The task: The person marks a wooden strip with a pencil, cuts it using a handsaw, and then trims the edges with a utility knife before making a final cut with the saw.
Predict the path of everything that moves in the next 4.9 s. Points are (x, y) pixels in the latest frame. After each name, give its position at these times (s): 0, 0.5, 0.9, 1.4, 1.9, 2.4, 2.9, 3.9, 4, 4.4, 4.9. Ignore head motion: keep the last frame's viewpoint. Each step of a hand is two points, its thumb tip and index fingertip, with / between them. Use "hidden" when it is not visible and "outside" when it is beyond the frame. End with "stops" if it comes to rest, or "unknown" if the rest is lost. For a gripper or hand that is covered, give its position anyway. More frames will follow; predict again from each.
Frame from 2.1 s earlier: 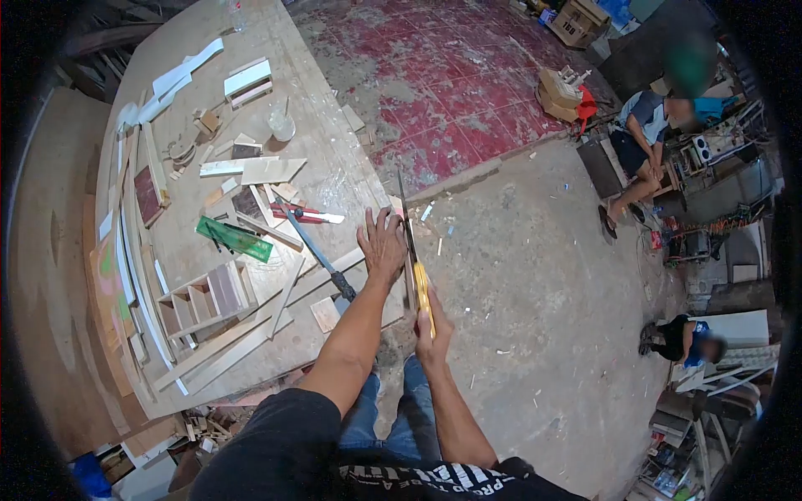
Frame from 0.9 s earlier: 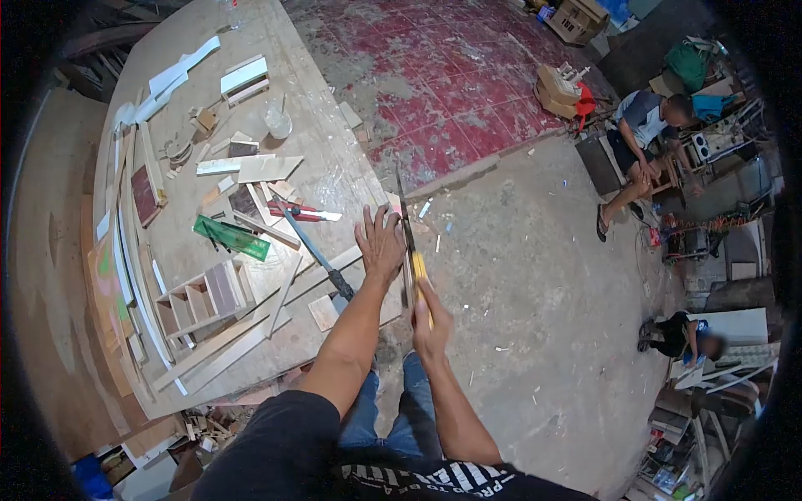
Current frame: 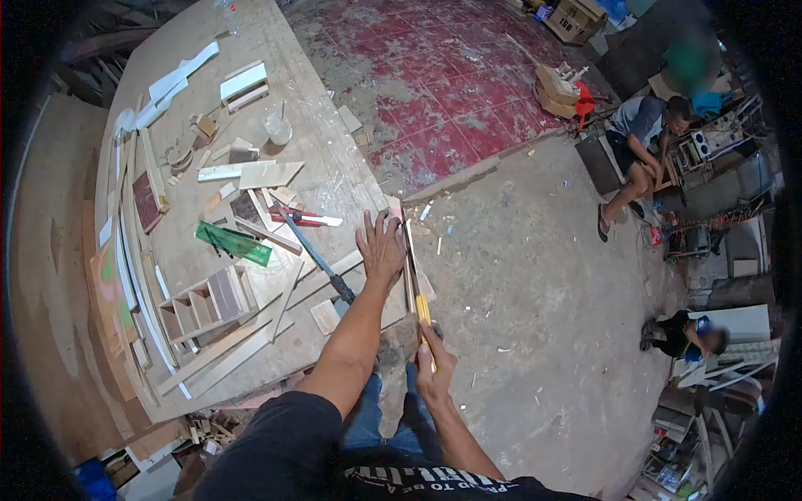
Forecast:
yellow-handled handsaw: (419, 291) (409, 242) (410, 245) (421, 273) (420, 275) (424, 266) (494, 295) (489, 293) (490, 292) (501, 287) (505, 301)
pale wooden strip: (409, 261) (406, 270) (406, 266) (411, 268) (413, 269) hidden hidden (388, 275) (388, 275) (384, 275) (472, 239)
left hand: (398, 231)/(397, 217) (398, 235)/(395, 219) (398, 231)/(395, 216) (398, 233)/(396, 219) (397, 237)/(397, 221) (395, 249)/(394, 238) (393, 273)/(390, 262) (405, 287)/(397, 289) (392, 281)/(391, 288) (391, 271)/(388, 275) (470, 244)/(468, 240)
right hand: (421, 331)/(424, 308) (413, 297)/(416, 276) (413, 294)/(417, 271) (426, 327)/(439, 295) (417, 317)/(433, 295) (430, 308)/(440, 292) (501, 334)/(505, 319) (496, 330)/(491, 320) (497, 328)/(493, 317) (506, 319)/(504, 311) (504, 332)/(503, 322)

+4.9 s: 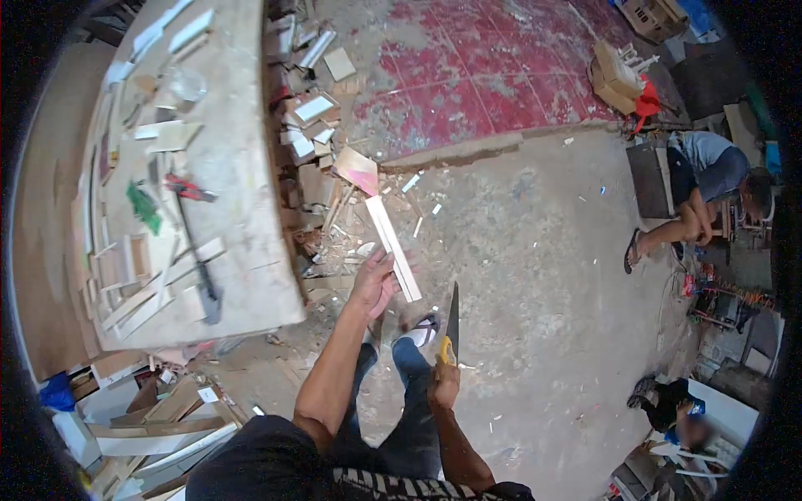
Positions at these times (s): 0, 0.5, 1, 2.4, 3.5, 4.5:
yellow-handled handsaw: (451, 332) (469, 372) (347, 384) (215, 337) stops
pale wooden strip: (393, 248) (277, 274) (240, 285) (254, 286) (254, 287) (264, 287)
left hand: (390, 254)/(395, 245) (275, 281)/(276, 271) (243, 300)/(237, 270) (257, 318)/(259, 242) (253, 306)/(258, 226) (264, 244)/(267, 212)
right hand: (434, 370)/(437, 358) (442, 406)/(449, 389) (327, 419)/(342, 408) (212, 389)/(238, 370) (213, 393)/(235, 377) (218, 395)/(233, 380)

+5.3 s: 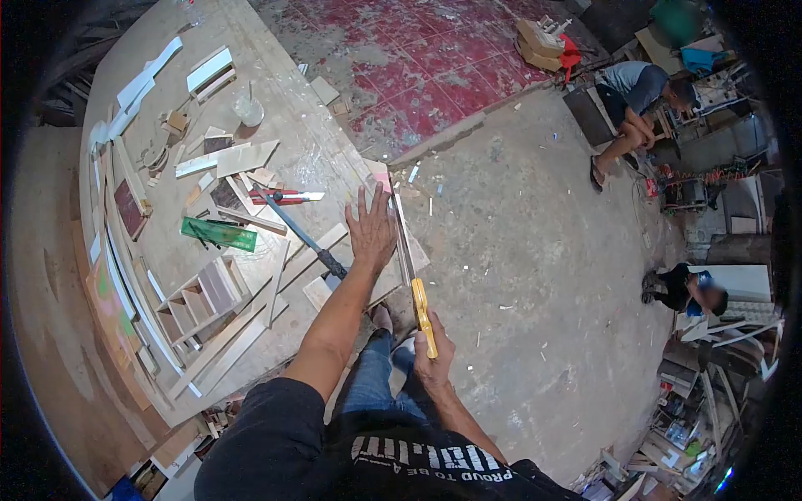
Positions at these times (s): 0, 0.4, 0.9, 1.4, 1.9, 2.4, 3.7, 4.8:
yellow-handled handsaw: (414, 276) (411, 291) (412, 270) (410, 283) (404, 249) (412, 286) (404, 247) (413, 275)
right hand: (417, 331)/(431, 307) (411, 345)/(424, 321) (417, 316)/(426, 292) (413, 325)/(423, 303) (412, 303)/(418, 281) (414, 331)/(421, 310) (408, 298)/(416, 275) (418, 322)/(427, 301)

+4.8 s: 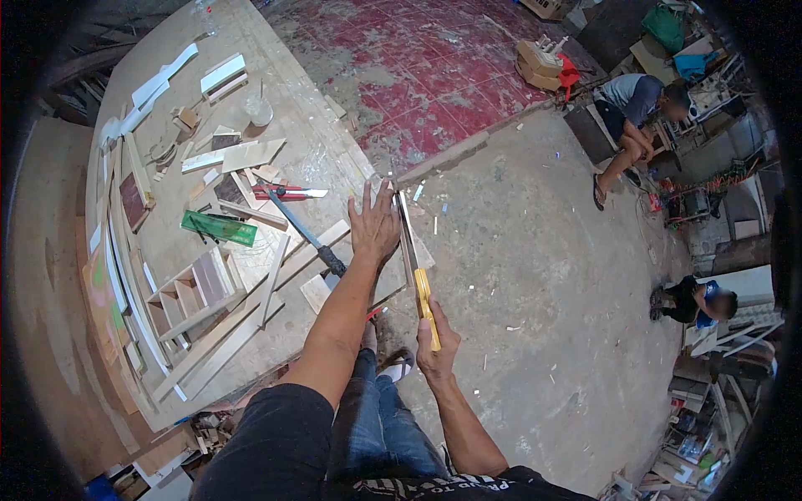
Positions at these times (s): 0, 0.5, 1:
yellow-handled handsaw: (417, 268) (411, 247) (411, 248)
right hand: (423, 319)/(433, 295) (416, 303)/(420, 278) (416, 299)/(420, 276)

